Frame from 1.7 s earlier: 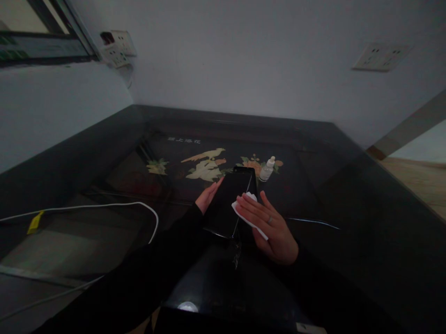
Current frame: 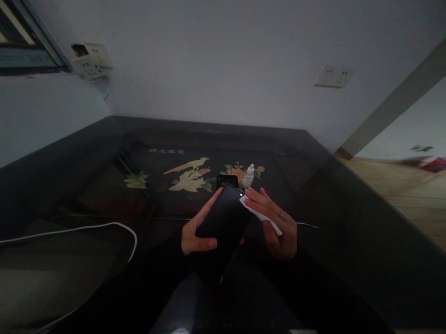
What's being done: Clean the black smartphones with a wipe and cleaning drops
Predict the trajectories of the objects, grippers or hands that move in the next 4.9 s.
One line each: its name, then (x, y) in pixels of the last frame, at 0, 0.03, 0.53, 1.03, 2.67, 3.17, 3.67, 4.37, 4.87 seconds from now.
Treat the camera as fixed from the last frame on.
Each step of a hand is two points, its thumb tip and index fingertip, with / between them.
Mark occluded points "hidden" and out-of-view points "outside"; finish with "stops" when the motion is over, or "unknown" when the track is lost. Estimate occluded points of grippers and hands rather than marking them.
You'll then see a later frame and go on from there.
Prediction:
dark blue smartphone: (222, 229) (222, 229) (222, 231) (223, 243) (216, 219) (214, 221) stops
white wipe: (259, 214) (260, 214) (258, 209) (249, 210) (266, 211) (209, 240) (234, 220) (216, 240) (209, 239)
left hand: (219, 244)/(220, 193) (220, 247)/(221, 194) (221, 244)/(223, 194) (225, 252)/(229, 200) (206, 201)/(216, 195) unknown
right hand: (264, 220)/(247, 201) (264, 220)/(246, 202) (261, 214)/(243, 201) (254, 214)/(236, 200) (280, 224)/(265, 198) (214, 260)/(198, 239) (243, 226)/(229, 206) (225, 255)/(208, 236) (218, 253)/(201, 235)

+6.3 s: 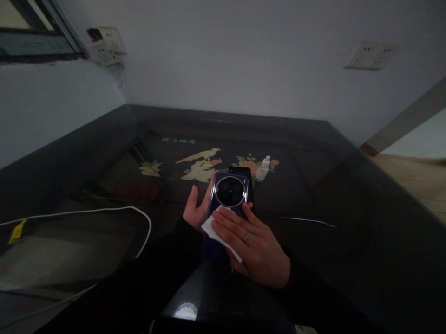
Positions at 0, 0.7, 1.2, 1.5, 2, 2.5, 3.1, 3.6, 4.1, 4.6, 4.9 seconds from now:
dark blue smartphone: (226, 214) (225, 217) (227, 215) (232, 218) (223, 210) (219, 207) (218, 210) (222, 212) (223, 214) (220, 212) (219, 210)
white wipe: (219, 232) (221, 263) (222, 235) (218, 230) (221, 264) (228, 254) (255, 211) (250, 215) (246, 218) (225, 259) (234, 240)
left hand: (195, 185)/(220, 176) (197, 184)/(220, 177) (200, 187)/(222, 178) (207, 191)/(226, 184) (194, 179)/(216, 172) (191, 179)/(211, 167) (196, 181)/(212, 171) (205, 192)/(208, 174) (204, 195)/(208, 174) (204, 176)/(230, 177) (196, 186)/(204, 170)
right hand: (229, 245)/(212, 226) (228, 291)/(210, 262) (224, 250)/(216, 225) (223, 239)/(212, 218) (225, 277)/(211, 262) (228, 264)/(218, 251) (257, 218)/(246, 205) (252, 221)/(241, 208) (249, 225)/(236, 212) (229, 286)/(216, 257) (236, 259)/(224, 237)

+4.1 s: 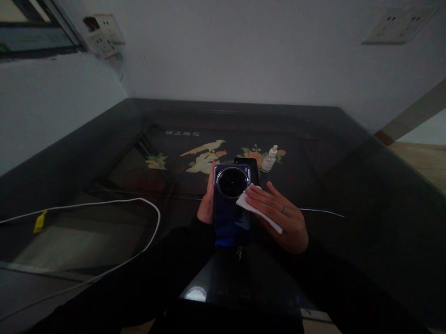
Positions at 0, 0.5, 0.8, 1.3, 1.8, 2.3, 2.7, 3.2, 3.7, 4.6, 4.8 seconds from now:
dark blue smartphone: (232, 204) (229, 202) (228, 200) (231, 202) (236, 202) (228, 200) (231, 208) (235, 209) (242, 230) (238, 226) (238, 213)
white wipe: (256, 207) (236, 246) (244, 228) (231, 243) (229, 223) (240, 244) (243, 218) (266, 194) (261, 190) (248, 203) (243, 212)
left hand: (213, 184)/(215, 165) (212, 166)/(237, 167) (204, 176)/(211, 161) (212, 170)/(233, 165) (216, 178)/(227, 168) (212, 173)/(228, 165) (215, 177)/(227, 168) (219, 179)/(245, 176) (237, 195)/(248, 186) (227, 186)/(249, 183) (218, 181)/(238, 175)
right hand: (259, 214)/(247, 201) (241, 272)/(227, 244) (247, 246)/(234, 225) (234, 261)/(223, 240) (229, 239)/(220, 221) (245, 263)/(230, 243) (248, 232)/(235, 214) (270, 204)/(256, 187) (263, 203)/(248, 188) (249, 217)/(236, 202) (243, 229)/(231, 212)

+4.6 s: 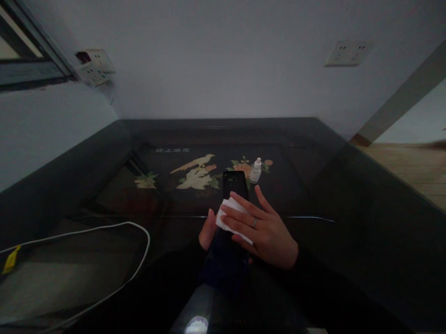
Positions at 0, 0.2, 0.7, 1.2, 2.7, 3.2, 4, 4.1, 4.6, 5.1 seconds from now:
dark blue smartphone: (226, 243) (225, 229) (223, 229) (219, 227) (225, 228) (223, 227) (216, 221) (220, 224) (219, 222) (216, 220)
white wipe: (232, 219) (227, 229) (272, 194) (235, 216) (223, 222) (221, 223) (223, 222) (219, 223) (222, 238) (284, 179)
left hand: (213, 203)/(235, 197) (204, 199)/(224, 190) (200, 198)/(215, 187) (198, 195)/(214, 184) (203, 199)/(218, 188) (201, 204)/(216, 186) (192, 196)/(207, 184) (199, 197)/(213, 186) unknown
right hand: (233, 234)/(220, 219) (228, 247)/(216, 230) (277, 200)/(265, 180) (238, 228)/(223, 212) (225, 236)/(212, 220) (222, 239)/(210, 220) (225, 237)/(213, 218) (221, 238)/(210, 219) (224, 255)/(208, 242) (287, 181)/(280, 171)

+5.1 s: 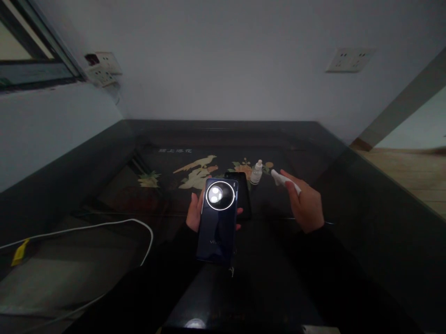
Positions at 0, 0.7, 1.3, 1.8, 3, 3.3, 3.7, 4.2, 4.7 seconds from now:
dark blue smartphone: (218, 219) (219, 221) (223, 195) (244, 204) (243, 199) (240, 200) (239, 201) (237, 202) (236, 204)
white wipe: (284, 181) (270, 202) (286, 209) stops
black phone case with charm: (242, 194) (242, 194) (242, 194) hidden (225, 199) (223, 199) (238, 201) stops
left hand: (193, 189)/(210, 180) (202, 190)/(216, 186) (224, 184)/(209, 167) (214, 184)/(213, 173) (235, 199)/(218, 184) (235, 199)/(215, 182) (234, 200)/(216, 182) (239, 203)/(218, 182) (239, 205)/(220, 180)
right hand: (287, 183)/(280, 174) (262, 212)/(259, 199) (226, 218)/(228, 190) (253, 196)/(248, 184) (252, 199)/(255, 177) (248, 202)/(254, 175) (246, 205)/(253, 173) (245, 209)/(251, 178) (241, 210)/(248, 179)

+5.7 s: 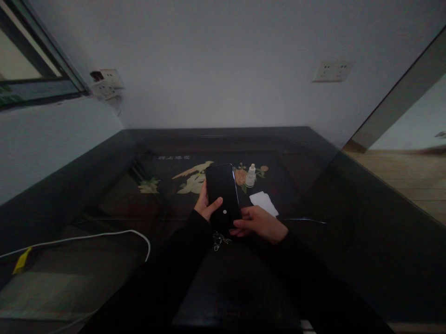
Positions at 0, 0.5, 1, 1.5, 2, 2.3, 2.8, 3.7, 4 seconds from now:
dark blue smartphone: (223, 197) (224, 200) (233, 220) (234, 220) (233, 220) (233, 220) (234, 217) (224, 202) (228, 201)
black phone case with charm: (223, 197) (224, 200) (233, 220) (234, 220) (233, 220) (233, 220) (234, 217) (224, 202) (228, 201)
left hand: (223, 197)/(209, 176) (223, 197)/(208, 177) (233, 220)/(229, 189) (235, 222)/(231, 191) (233, 214)/(232, 191) (231, 210)/(231, 191) (229, 206)/(226, 188) (220, 197)/(213, 181) (221, 198)/(216, 184)
right hand: (232, 224)/(231, 223) (229, 222)/(236, 225) (255, 193)/(247, 188) (254, 195)/(247, 192) (251, 196)/(247, 193) (250, 195)/(248, 192) (251, 193)/(247, 186) (231, 214)/(234, 196) (233, 210)/(236, 194)

